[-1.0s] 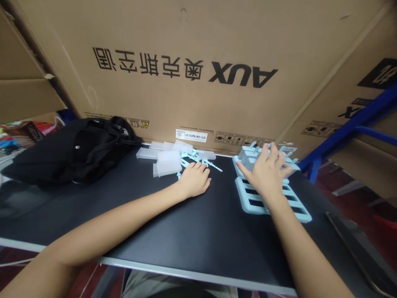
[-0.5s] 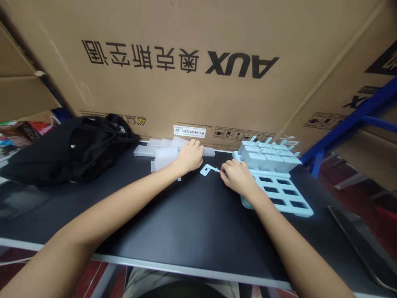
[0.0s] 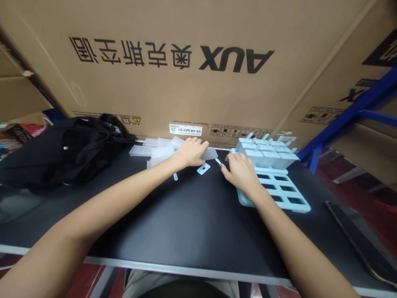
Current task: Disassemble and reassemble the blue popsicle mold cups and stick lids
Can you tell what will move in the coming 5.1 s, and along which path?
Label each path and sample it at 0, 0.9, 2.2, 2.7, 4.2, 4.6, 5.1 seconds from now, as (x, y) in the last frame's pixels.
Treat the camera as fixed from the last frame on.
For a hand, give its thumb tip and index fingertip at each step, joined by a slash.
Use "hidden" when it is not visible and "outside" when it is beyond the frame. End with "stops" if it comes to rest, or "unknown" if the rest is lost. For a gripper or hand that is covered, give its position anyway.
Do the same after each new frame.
translucent popsicle mold cup: (210, 154) (214, 165) (207, 174) (208, 170) (206, 179) stops
light blue slotted lid: (203, 168) (206, 178) (205, 183) (207, 181) (208, 172) stops
left hand: (204, 160)/(205, 150) (203, 186)/(203, 174) (203, 187)/(201, 172) (203, 181)/(200, 172) (207, 185)/(204, 167) stops
right hand: (223, 164)/(227, 162) (221, 163)/(218, 157) (213, 172)/(207, 165) (215, 171)/(214, 166) (222, 162)/(221, 161) (215, 163)/(214, 163) (213, 167)/(214, 168)

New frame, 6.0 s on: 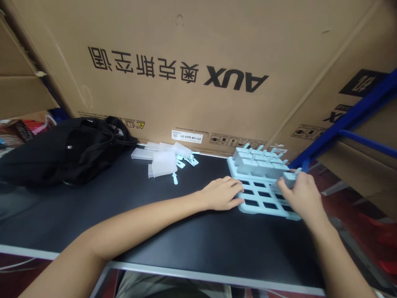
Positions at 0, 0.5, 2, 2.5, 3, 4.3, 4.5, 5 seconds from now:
translucent popsicle mold cup: (282, 185) (284, 185) (272, 180) stops
light blue slotted lid: (290, 176) (288, 178) (279, 176) stops
light blue popsicle stick: (298, 171) (294, 174) (285, 171) stops
translucent popsicle mold cup: (164, 163) (164, 163) (164, 163) (164, 163) (165, 162) (190, 185) (188, 185) (190, 197)
light blue slotted lid: hidden hidden (192, 161) (192, 161) (192, 161) (199, 185) (195, 189) (196, 200)
left hand: (244, 202)/(242, 193) (244, 194)/(242, 183) unknown

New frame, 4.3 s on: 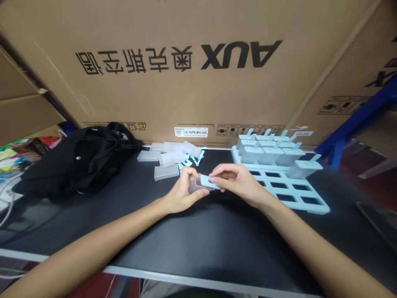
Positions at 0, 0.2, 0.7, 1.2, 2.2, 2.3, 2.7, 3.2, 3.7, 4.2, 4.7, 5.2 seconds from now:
translucent popsicle mold cup: (198, 185) (196, 186) (202, 198) (208, 193) (257, 170) (281, 170) (281, 170) (281, 171) (285, 171) (281, 170) stops
light blue slotted lid: (210, 182) (206, 186) (209, 198) (213, 183) (266, 162) (291, 160) (288, 161) stops
light blue popsicle stick: hidden hidden (202, 151) (213, 148) hidden hidden hidden hidden hidden (293, 157) stops
translucent popsicle mold cup: (192, 149) (192, 149) (192, 149) (192, 149) (192, 149) (192, 149) (192, 149) (192, 149) (192, 149) (190, 150) (206, 143) (198, 146)
translucent popsicle mold cup: (172, 158) (172, 158) (172, 158) (172, 158) (197, 167) (198, 168) (203, 174) (204, 175) (203, 178) (204, 184) (195, 187) (199, 200)
left hand: (207, 191)/(197, 180) (206, 195)/(199, 178) (206, 201)/(205, 193) (204, 195)/(205, 177) (205, 190)/(205, 176) (200, 184)/(199, 173) (201, 188)/(203, 182) (200, 188)/(203, 183) (201, 191)/(204, 182) (203, 195)/(203, 177) (205, 199)/(204, 178) (200, 204)/(212, 190)
right hand: (210, 182)/(211, 180) (204, 185)/(204, 182) (203, 159)/(204, 159) (210, 151)/(212, 145) (248, 170)/(260, 158) (270, 164)/(287, 152) (273, 166)/(288, 157) (273, 166)/(287, 158) (270, 164)/(299, 142) (195, 156)/(197, 147) (208, 138)/(215, 140) (200, 148)/(204, 145)

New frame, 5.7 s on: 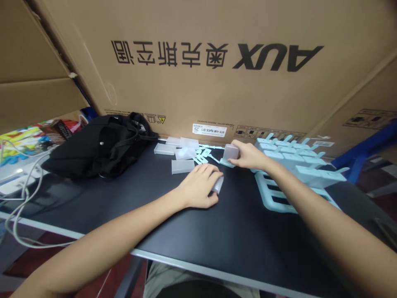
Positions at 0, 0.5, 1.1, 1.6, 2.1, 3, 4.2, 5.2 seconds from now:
translucent popsicle mold cup: (231, 153) (248, 173) (245, 187) (242, 189) (247, 187) (282, 164) (282, 169) (284, 175)
light blue slotted lid: (227, 163) (240, 196) (238, 198) (237, 198) (240, 196) (256, 164) (291, 158) (292, 168)
light blue popsicle stick: hidden hidden hidden hidden (215, 159) (252, 161) (291, 149) (292, 162)
translucent popsicle mold cup: (216, 184) (216, 179) (215, 174) stops
left hand: (215, 193)/(223, 175) (224, 194)/(228, 179) (236, 201)/(232, 187) (236, 201)/(231, 187) (210, 156)/(214, 158) (251, 162)/(250, 160) (278, 165)/(285, 155) (281, 172)/(286, 167)
right hand: (230, 160)/(233, 153) (245, 181)/(248, 172) (245, 194)/(244, 185) (244, 196)/(243, 191) (249, 195)/(248, 190) (273, 166)/(284, 151) (289, 167)/(292, 154) (291, 170)/(293, 167)

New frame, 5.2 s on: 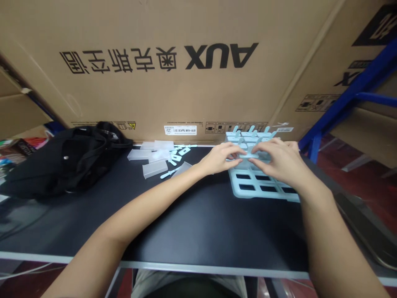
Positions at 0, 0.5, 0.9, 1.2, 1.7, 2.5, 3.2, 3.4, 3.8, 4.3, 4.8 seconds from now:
translucent popsicle mold cup: (182, 169) (182, 169) (187, 172) (193, 180) (192, 177) (190, 185) (192, 197) (195, 201) (188, 192) (198, 181) (199, 179)
light blue slotted lid: (207, 169) (207, 169) (207, 169) (209, 172) (207, 172) (198, 183) (201, 193) (203, 199) (196, 187) (203, 174) (202, 173)
light blue popsicle stick: (167, 174) (167, 174) (167, 174) (167, 174) (167, 174) (167, 174) (167, 174) (167, 174) (180, 168) (205, 156) (199, 168)
left hand: (242, 161)/(246, 155) (232, 166)/(237, 156) (187, 177)/(182, 171) (181, 171)/(178, 166) (200, 185)/(199, 160) (199, 191)/(201, 174) (202, 206)/(205, 189) (204, 218)/(208, 198) (194, 202)/(204, 186) (197, 184)/(199, 166) (198, 184)/(194, 171)
right hand: (249, 158)/(252, 154) (258, 156)/(253, 155) (221, 165)/(217, 160) (214, 175)/(210, 174) (204, 171)/(210, 168) (195, 175)/(195, 183) (197, 172)/(194, 171) (183, 172)/(174, 166) (200, 181)/(199, 178) (203, 165)/(205, 162) (198, 177)/(198, 172)

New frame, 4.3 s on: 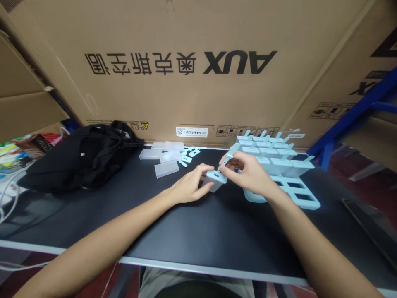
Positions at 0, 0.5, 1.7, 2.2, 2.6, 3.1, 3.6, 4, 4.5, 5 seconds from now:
translucent popsicle mold cup: (213, 183) (214, 181) hidden (302, 180) stops
light blue slotted lid: (216, 176) (217, 176) hidden (310, 173) stops
light blue popsicle stick: (227, 159) (219, 170) hidden (320, 168) hidden hidden hidden hidden (320, 167) (320, 167)
translucent popsicle mold cup: (166, 169) (166, 169) (166, 169) (166, 169) (166, 169) (166, 169) (166, 169) (166, 169) (170, 167) (191, 183)
light blue slotted lid: hidden hidden hidden hidden hidden hidden hidden hidden (205, 174) (214, 175)
left hand: (211, 186)/(214, 169) (212, 187)/(208, 173) (213, 187)/(213, 181) (214, 188)/(214, 183) (214, 190)/(214, 186) (215, 191)/(214, 190) (201, 172)/(202, 171) (195, 171)/(194, 169) (170, 170)/(165, 165) (179, 188)/(180, 177)
right hand: (220, 168)/(221, 165) (214, 180)/(213, 174) unknown

